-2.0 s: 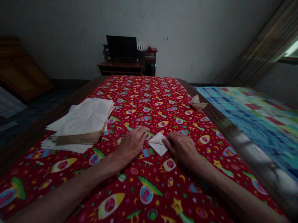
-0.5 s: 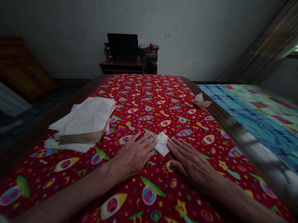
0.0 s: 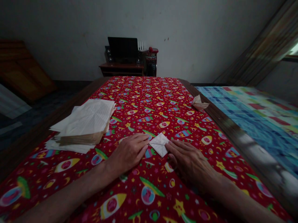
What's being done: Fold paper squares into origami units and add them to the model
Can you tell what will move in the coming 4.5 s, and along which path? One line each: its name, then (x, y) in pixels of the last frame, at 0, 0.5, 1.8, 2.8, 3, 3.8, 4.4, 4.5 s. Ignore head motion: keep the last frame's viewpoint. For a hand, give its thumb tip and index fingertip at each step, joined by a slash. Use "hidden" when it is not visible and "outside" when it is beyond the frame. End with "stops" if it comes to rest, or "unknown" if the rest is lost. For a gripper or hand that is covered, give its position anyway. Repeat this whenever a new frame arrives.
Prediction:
white folded paper boat: (159, 144) (161, 141) (156, 144) (154, 143) (154, 143) (153, 141) (152, 138) (152, 138)
left hand: (147, 146)/(151, 142) (156, 136)/(151, 143) (151, 144)/(152, 145) (146, 152)/(154, 149) (148, 152)/(156, 144) (148, 148)/(152, 143) (147, 141)/(144, 144) (147, 140)/(143, 143)
right hand: (170, 156)/(164, 149) (161, 147)/(167, 148) (161, 139)/(162, 140) (165, 148)/(161, 148) (167, 153)/(160, 151) (163, 147)/(156, 146) (160, 138)/(163, 142) (160, 138)/(163, 141)

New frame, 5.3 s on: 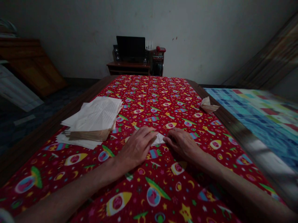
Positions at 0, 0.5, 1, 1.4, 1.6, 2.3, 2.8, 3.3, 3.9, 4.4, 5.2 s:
white folded paper boat: (158, 139) (159, 138) (160, 138) (159, 138) (158, 136) (158, 139) (158, 138) (155, 138) (155, 137) (153, 135) (155, 139)
left hand: (150, 142)/(159, 136) (146, 149)/(164, 141) (157, 155)/(163, 142) (157, 155)/(163, 142) (156, 155)/(162, 142) (147, 153)/(155, 144) (151, 148)/(158, 142) (147, 143)/(155, 134) (147, 141)/(155, 136) (155, 138)/(154, 126) (150, 139)/(156, 132)
right hand: (166, 138)/(170, 141) (165, 138)/(170, 141) (165, 138)/(170, 141) (167, 141)/(166, 139) (166, 157)/(157, 142) (173, 157)/(165, 146) (166, 147)/(165, 147) (163, 142)/(164, 143) (162, 141)/(163, 140) (160, 141)/(158, 142) (162, 140)/(160, 139)

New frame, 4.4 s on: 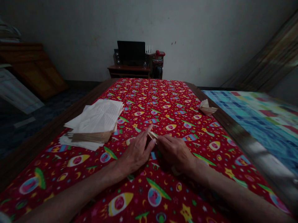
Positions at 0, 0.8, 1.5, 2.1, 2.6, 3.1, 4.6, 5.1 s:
white folded paper boat: (153, 136) (156, 141) (156, 143) (155, 143) (154, 145) (153, 145) (155, 148) (156, 147)
left hand: (155, 140)/(155, 128) (150, 141)/(156, 133) (152, 146)/(157, 142) (153, 141)/(154, 141) (150, 141)/(153, 142) (152, 141)/(154, 141) (149, 153)/(156, 147) (148, 147)/(154, 138)
right hand: (160, 143)/(158, 144) (162, 142)/(160, 141) (163, 145)/(160, 142) (162, 143)/(160, 146) (161, 144)/(158, 145) (160, 145)/(161, 147) (162, 152)/(156, 148) (164, 147)/(158, 144)

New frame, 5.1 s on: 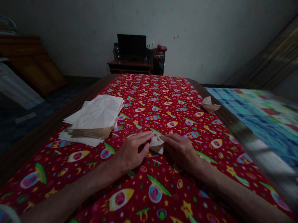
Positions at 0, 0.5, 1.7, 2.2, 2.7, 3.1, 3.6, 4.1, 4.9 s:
white folded paper boat: (157, 144) (161, 152) (163, 147) (161, 150) (162, 155) (163, 150) (161, 143) (159, 146) (159, 147)
left hand: (148, 143)/(155, 135) (153, 143)/(157, 144) (152, 149)/(160, 141) (153, 145)/(157, 144) (153, 147)/(155, 149) (152, 142)/(154, 140) (155, 143)/(161, 138) (153, 147)/(160, 143) (148, 149)/(162, 143)
right hand: (165, 143)/(159, 140) (162, 145)/(158, 143) (164, 141)/(160, 140) (161, 146)/(158, 143) (159, 151)/(155, 148) (164, 146)/(157, 143) (167, 142)/(160, 138) (164, 151)/(159, 146) (163, 153)/(158, 144)

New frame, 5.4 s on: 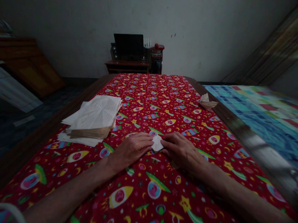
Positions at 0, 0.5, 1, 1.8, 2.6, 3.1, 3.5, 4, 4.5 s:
white folded paper boat: (157, 143) (156, 144) (156, 143) (156, 144) (157, 142) (161, 142) (155, 137) (154, 140) (154, 140)
left hand: (151, 147)/(156, 145) (152, 140)/(150, 144) (151, 140)/(148, 142) (151, 140)/(147, 141) (154, 142)/(152, 143) (157, 147)/(161, 145) (151, 142)/(150, 144) (150, 138)/(152, 136) (150, 137)/(150, 135)
right hand: (165, 150)/(160, 147) (164, 145)/(164, 149) (164, 144)/(167, 147) (164, 144)/(167, 147) (165, 145)/(166, 148) (164, 147)/(158, 150) (162, 145)/(162, 138) (160, 142)/(160, 144) (160, 140)/(164, 143)

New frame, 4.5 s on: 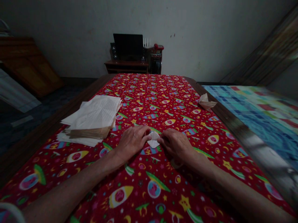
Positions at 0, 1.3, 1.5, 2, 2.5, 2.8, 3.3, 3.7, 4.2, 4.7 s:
white folded paper boat: (154, 139) (156, 145) (156, 139) (156, 134) (160, 135) (158, 132) (159, 139) (153, 138) (156, 140) (155, 139)
left hand: (150, 136)/(149, 134) (152, 137)/(151, 141) (149, 132)/(148, 135) (141, 132)/(140, 134) (143, 137)/(154, 130) (155, 152)/(172, 146) (157, 155)/(165, 142) (157, 155)/(164, 145) (142, 154)/(152, 143) (146, 138)/(151, 133)
right hand: (160, 140)/(164, 143) (161, 137)/(162, 142) (166, 133)/(165, 138) (172, 130)/(173, 136) (172, 134)/(171, 136) (172, 135)/(172, 138) (173, 135)/(173, 138) (161, 157)/(155, 140) (168, 160)/(161, 143) (168, 142)/(166, 142)

